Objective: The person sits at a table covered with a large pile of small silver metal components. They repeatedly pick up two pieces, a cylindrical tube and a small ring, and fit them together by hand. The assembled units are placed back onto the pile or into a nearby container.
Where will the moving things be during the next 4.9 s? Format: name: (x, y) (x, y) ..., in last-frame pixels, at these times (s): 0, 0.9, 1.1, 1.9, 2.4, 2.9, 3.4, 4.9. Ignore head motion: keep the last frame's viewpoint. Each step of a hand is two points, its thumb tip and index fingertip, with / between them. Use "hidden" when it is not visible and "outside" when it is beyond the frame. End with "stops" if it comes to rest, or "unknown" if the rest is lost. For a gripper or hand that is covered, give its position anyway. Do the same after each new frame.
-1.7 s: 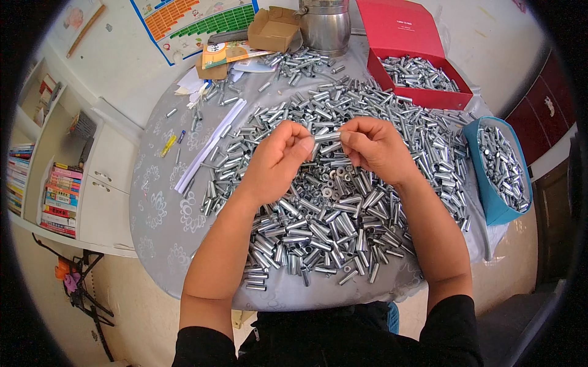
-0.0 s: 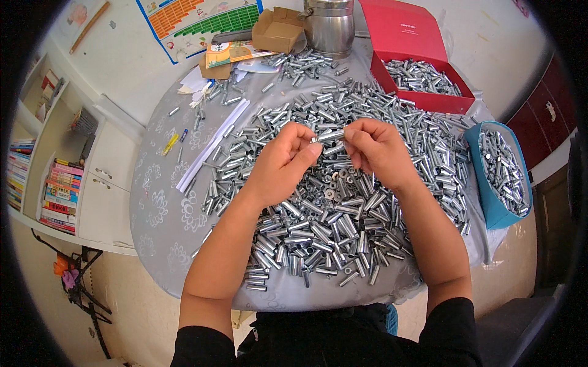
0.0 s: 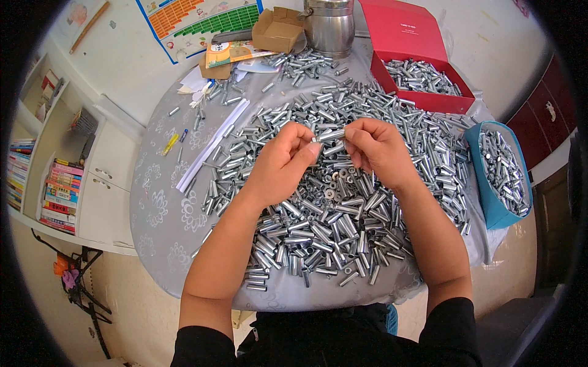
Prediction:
left hand: (312, 140)/(312, 145) (311, 139)/(312, 148) (310, 138)/(312, 145) (314, 141)/(313, 150) (314, 142)/(313, 148) (319, 152)/(312, 151) (316, 147)/(313, 151) (283, 209)/(284, 193)
right hand: (347, 134)/(343, 141) (346, 133)/(342, 141) (345, 133)/(343, 142) (345, 129)/(343, 139) (345, 129)/(346, 144) (345, 129)/(344, 140) (347, 129)/(345, 142) (354, 124)/(347, 119)

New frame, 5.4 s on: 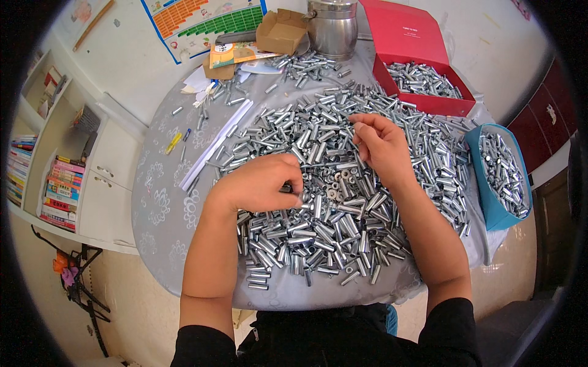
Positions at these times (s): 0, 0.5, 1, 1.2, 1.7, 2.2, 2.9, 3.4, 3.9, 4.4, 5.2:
silver sleeve anchor bolt: hidden (309, 143) (323, 144) (327, 139) (328, 144) (325, 145) (324, 142) (324, 140) (321, 141) (316, 138) (323, 138)
left hand: (295, 202)/(293, 188) (307, 153)/(311, 140) (318, 152)/(318, 144) (315, 144)/(317, 145) (315, 145)/(319, 144) (313, 143)/(317, 142) (312, 140)/(315, 138) (311, 138)/(315, 136) (309, 129)/(308, 152) (303, 126)/(304, 150) (300, 133)/(307, 135)
right hand: (357, 126)/(350, 121) (346, 130)/(343, 148) (341, 136)/(340, 161) (339, 138)/(333, 147) (339, 140)/(333, 139) (339, 138)/(334, 144) (338, 142)/(333, 138) (337, 147)/(334, 137) (337, 148)/(337, 135) (336, 146)/(335, 128) (341, 141)/(339, 135)

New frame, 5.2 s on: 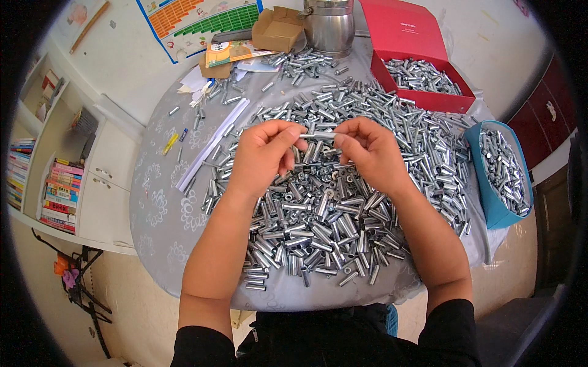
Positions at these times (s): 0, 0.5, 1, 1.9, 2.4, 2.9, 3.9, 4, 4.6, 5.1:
silver sleeve anchor bolt: hidden hidden (342, 196) (326, 143) stops
left hand: (296, 131)/(303, 133) (322, 202)/(326, 190) (327, 195)/(327, 185) (308, 141)/(308, 147) (312, 139)/(311, 151) (313, 140)/(309, 151) (308, 138)/(308, 152) (310, 139)/(309, 153) (310, 136)/(309, 154) (318, 148)/(318, 139)
right hand: (338, 139)/(336, 133) (356, 123)/(354, 114) (361, 117)/(355, 115) (338, 132)/(341, 153) (341, 130)/(343, 151) (341, 129)/(342, 149) (340, 130)/(341, 150) (341, 129)/(342, 149) stops

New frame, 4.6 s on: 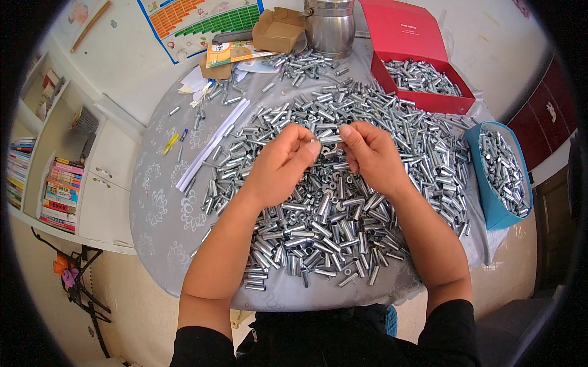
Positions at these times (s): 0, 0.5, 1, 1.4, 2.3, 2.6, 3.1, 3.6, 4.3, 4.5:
left hand: (309, 137)/(308, 154) (318, 149)/(317, 140) (313, 151)/(309, 145) (287, 212)/(286, 198) (314, 152)/(311, 147) (310, 141)/(311, 146) (309, 138)/(310, 148) (309, 138)/(309, 150) (304, 131)/(304, 150) (306, 131)/(303, 155)
right hand: (341, 128)/(341, 150) (342, 128)/(340, 150) (344, 127)/(345, 149) (361, 113)/(354, 122) (336, 134)/(341, 158) (335, 133)/(333, 140) (333, 141)/(329, 136) (334, 140)/(331, 138) (335, 141)/(330, 134) (334, 141)/(328, 133)

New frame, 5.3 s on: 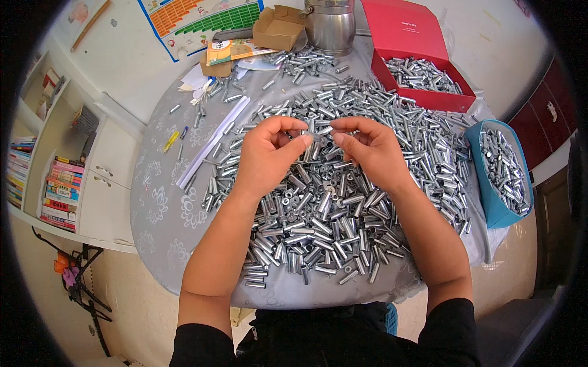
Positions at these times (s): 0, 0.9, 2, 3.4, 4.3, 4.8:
silver sleeve anchor bolt: hidden hidden (317, 135) (321, 147) (325, 141) (328, 139)
left hand: (306, 139)/(304, 128) (275, 132)/(278, 127) (308, 142)/(309, 129) (303, 140)/(302, 151) (309, 142)/(304, 155) (311, 140)/(306, 152)
right hand: (337, 139)/(332, 127) (364, 116)/(365, 107) (333, 135)/(330, 158) (337, 138)/(337, 158) (341, 136)/(340, 154) (344, 132)/(341, 151)

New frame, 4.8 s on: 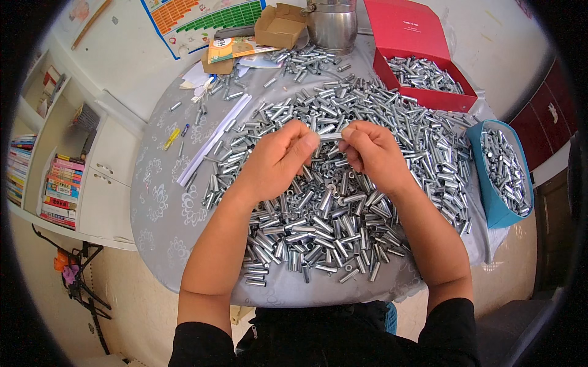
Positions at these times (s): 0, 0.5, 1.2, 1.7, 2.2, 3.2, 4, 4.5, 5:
silver sleeve anchor bolt: hidden hidden hidden hidden hidden (341, 127) (330, 143) (333, 138) (329, 137)
left hand: (313, 138)/(308, 150) (312, 139)/(309, 153) (312, 137)/(309, 145) (314, 142)/(313, 138) (307, 149)/(300, 145) (290, 173)/(286, 162) (319, 157)/(316, 141) (319, 146)/(313, 139) (315, 140)/(309, 145)

